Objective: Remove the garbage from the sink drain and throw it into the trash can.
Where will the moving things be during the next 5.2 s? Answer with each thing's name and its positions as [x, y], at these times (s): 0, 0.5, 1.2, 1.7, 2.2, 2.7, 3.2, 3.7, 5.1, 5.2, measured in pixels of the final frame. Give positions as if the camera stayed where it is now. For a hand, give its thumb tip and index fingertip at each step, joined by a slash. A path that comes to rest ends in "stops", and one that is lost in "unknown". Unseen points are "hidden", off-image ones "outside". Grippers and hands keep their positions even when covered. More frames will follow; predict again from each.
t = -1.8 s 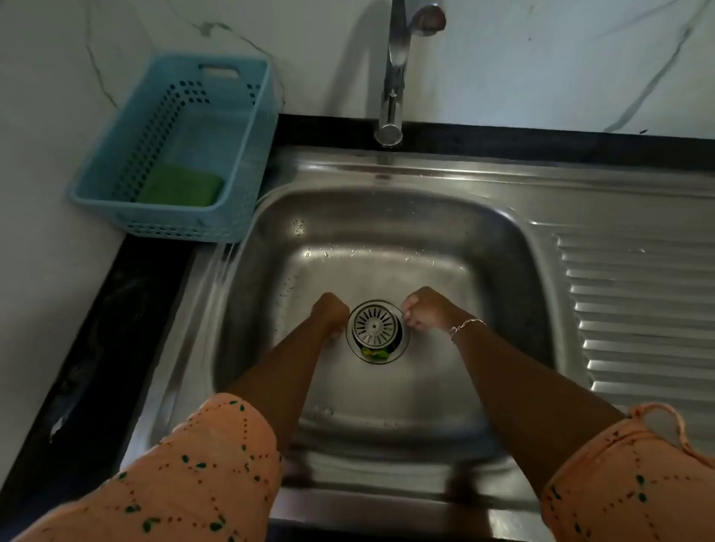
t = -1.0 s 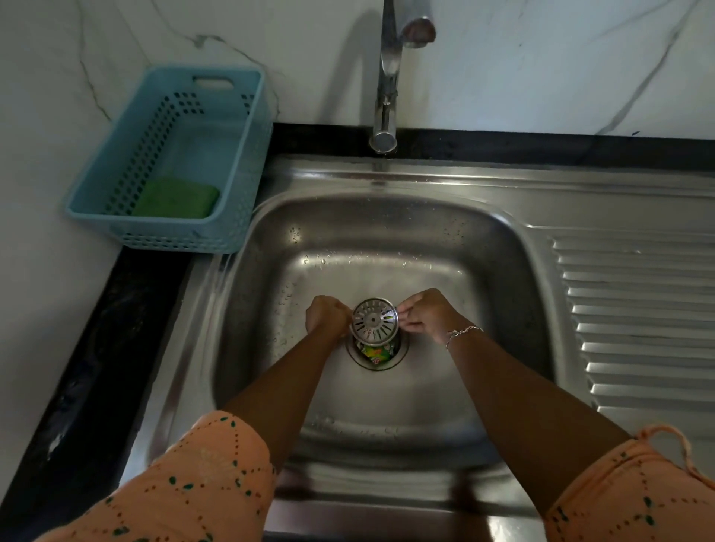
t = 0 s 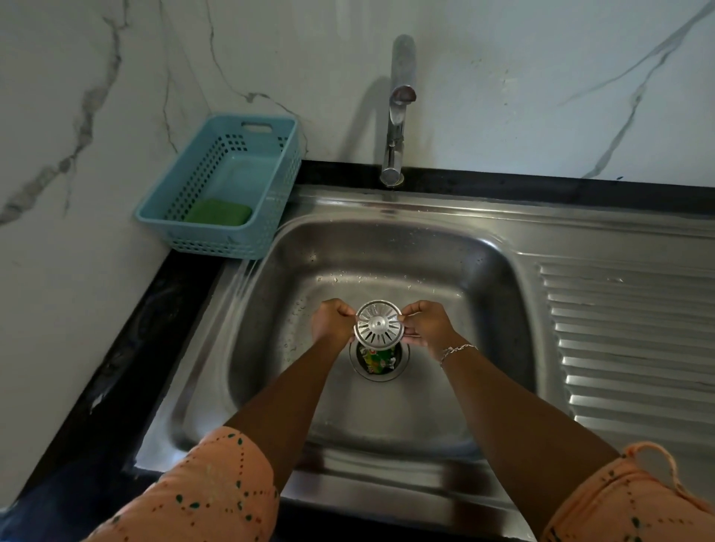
round slotted metal drain cover: [379, 324] [416, 311] [628, 317] [614, 333] stops
large green and yellow wrapper piece: [380, 360] [380, 360] [380, 360] [380, 360] [380, 360] [380, 360] [380, 360] [380, 360] [359, 331] [355, 331]
left hand: [350, 322]/[356, 319] [388, 308]/[391, 309] [555, 337]/[595, 327] [548, 370]/[580, 362] [536, 359]/[565, 344] [499, 326]/[483, 272] [387, 319]/[373, 270] [360, 326]/[357, 304] [347, 324]/[347, 326] [344, 326]/[343, 327]
right hand: [399, 322]/[402, 317] [444, 305]/[447, 302] [680, 330]/[667, 337] [663, 360]/[652, 359] [647, 362]/[648, 339] [521, 307]/[539, 275] [400, 308]/[426, 273] [394, 313]/[407, 280] [399, 339]/[396, 333] [398, 340]/[395, 336]

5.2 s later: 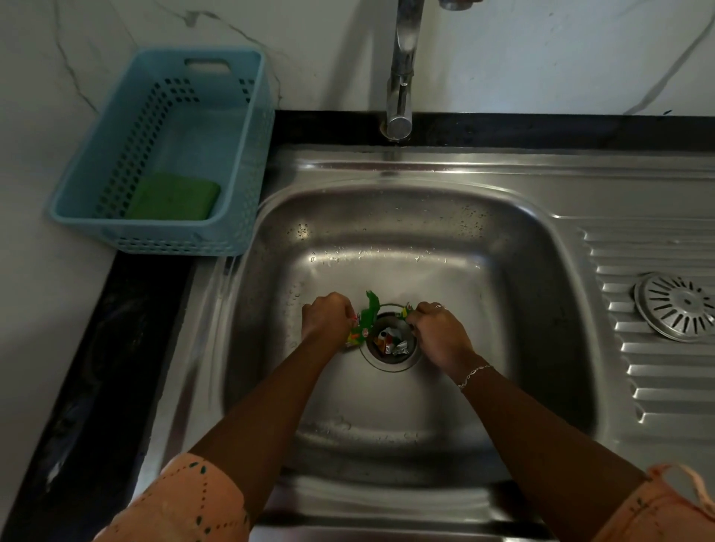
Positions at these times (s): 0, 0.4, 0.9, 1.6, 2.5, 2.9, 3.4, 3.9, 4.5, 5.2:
large green and yellow wrapper piece: [364, 320] [360, 320] [359, 321] [378, 313] outside outside outside outside outside outside
small green wrapper scrap: [407, 311] [405, 315] [415, 302] [436, 278] [402, 435] outside outside outside outside hidden
left hand: [350, 315]/[349, 315] [347, 316]/[344, 317] [345, 318]/[344, 319] [353, 309]/[356, 304] outside/[261, 526] outside outside outside outside outside
right hand: [413, 324]/[408, 319] [409, 330]/[410, 318] [405, 310]/[399, 297] [451, 285]/[434, 274] [418, 443]/[392, 432] outside outside outside outside outside

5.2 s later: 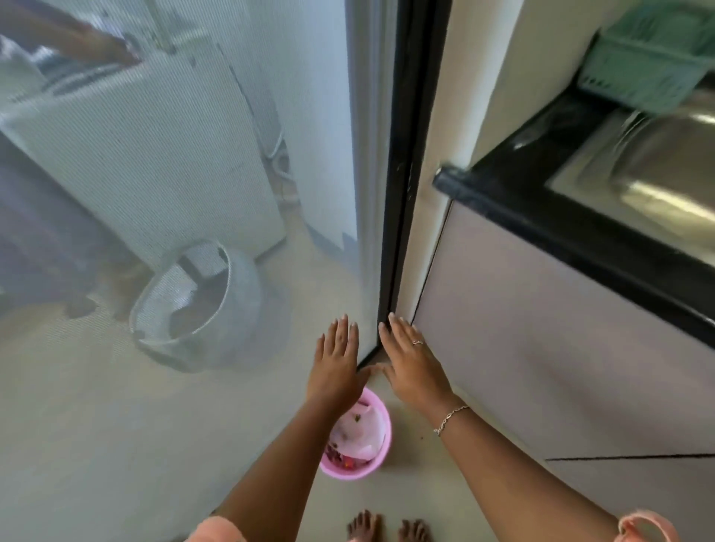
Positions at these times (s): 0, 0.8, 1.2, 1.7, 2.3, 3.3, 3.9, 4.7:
left hand: [374, 356]/[351, 315] [464, 237]/[447, 171] [624, 204]/[614, 136] outside outside [672, 256]/[664, 252] [663, 265]/[651, 268] [668, 263]/[655, 266]
right hand: [382, 370]/[385, 331] [488, 228]/[517, 171] [653, 200]/[707, 140] outside outside outside outside/[700, 265] [682, 298]/[685, 282]

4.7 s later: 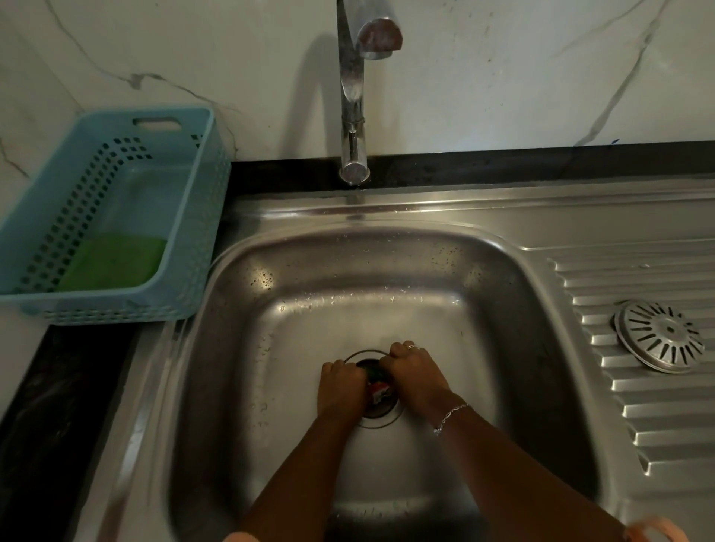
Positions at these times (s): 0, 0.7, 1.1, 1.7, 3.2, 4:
small red and orange wrapper scrap: [378, 390] [370, 387] [359, 381] [350, 381] [363, 291] [281, 536]
small silver and green wrapper scrap: [384, 395] [384, 395] [384, 395] [374, 386] [421, 259] [339, 475]
left hand: [365, 374]/[361, 374] [357, 370]/[355, 371] [349, 373]/[344, 373] [337, 374]/[335, 376] [339, 286]/[336, 284] outside/[235, 516]
right hand: [397, 411]/[389, 391] [385, 389]/[379, 380] [390, 369]/[388, 362] [385, 381]/[371, 370] [448, 281]/[444, 278] [364, 446]/[368, 474]

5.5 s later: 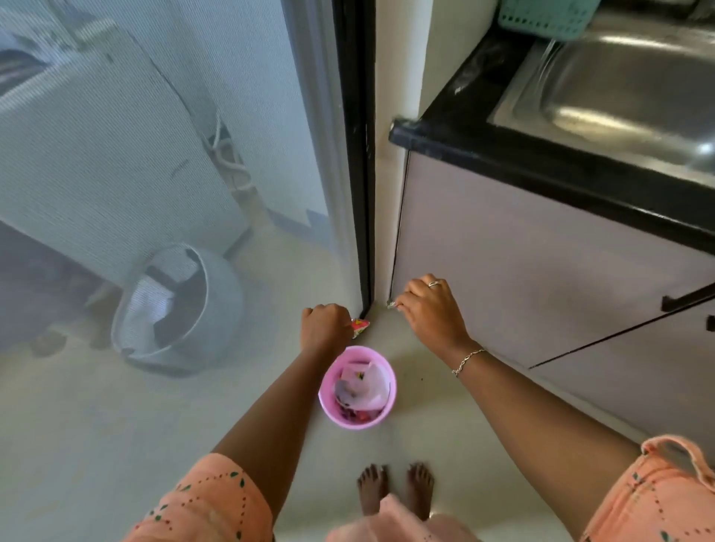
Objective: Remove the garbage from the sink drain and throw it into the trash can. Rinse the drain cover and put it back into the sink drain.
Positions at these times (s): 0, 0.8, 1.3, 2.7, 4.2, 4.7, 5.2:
small red and orange wrapper scrap: [360, 325] [360, 386] [360, 382] hidden hidden hidden hidden
small silver and green wrapper scrap: [393, 305] [368, 372] [367, 381] hidden hidden hidden hidden
left hand: [345, 321]/[345, 324] [348, 383]/[349, 377] [352, 375]/[348, 351] [510, 118]/[487, 27] outside outside outside
right hand: [402, 311]/[404, 313] [379, 390]/[375, 386] [390, 374]/[374, 362] [544, 118]/[596, 35] outside outside outside

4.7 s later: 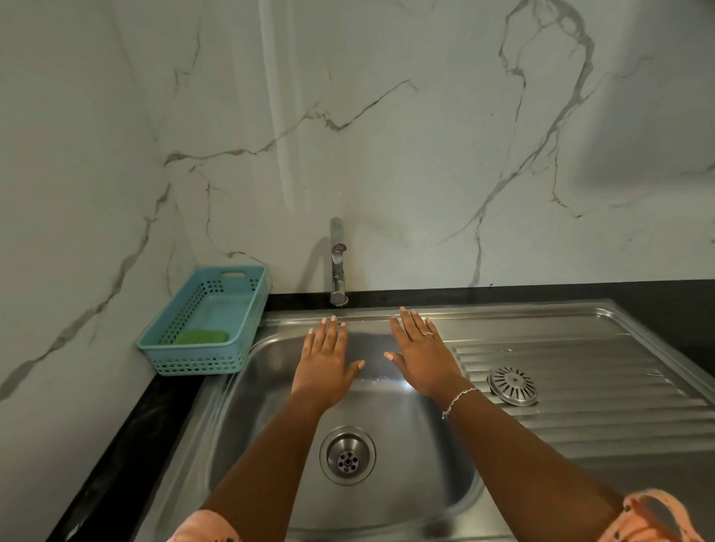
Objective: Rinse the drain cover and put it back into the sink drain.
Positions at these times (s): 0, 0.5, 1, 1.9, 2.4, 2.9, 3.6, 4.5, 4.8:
round slotted metal drain cover: [513, 387] [513, 387] [513, 387] [499, 370] [440, 349] [351, 358] [323, 373] [330, 372] [342, 369]
left hand: [360, 354]/[342, 316] [407, 349]/[385, 326] [473, 355]/[479, 363] [478, 368]/[482, 364] [419, 349]/[424, 339] [334, 360]/[337, 350] [311, 374]/[313, 365] [324, 367]/[325, 361] [342, 360]/[342, 356]
right hand: [387, 347]/[393, 310] [425, 356]/[427, 325] [545, 358]/[536, 362] [518, 369]/[520, 361] [455, 347]/[453, 337] [372, 359]/[366, 349] [336, 284]/[340, 279] [342, 324]/[335, 329] [358, 346]/[355, 347]

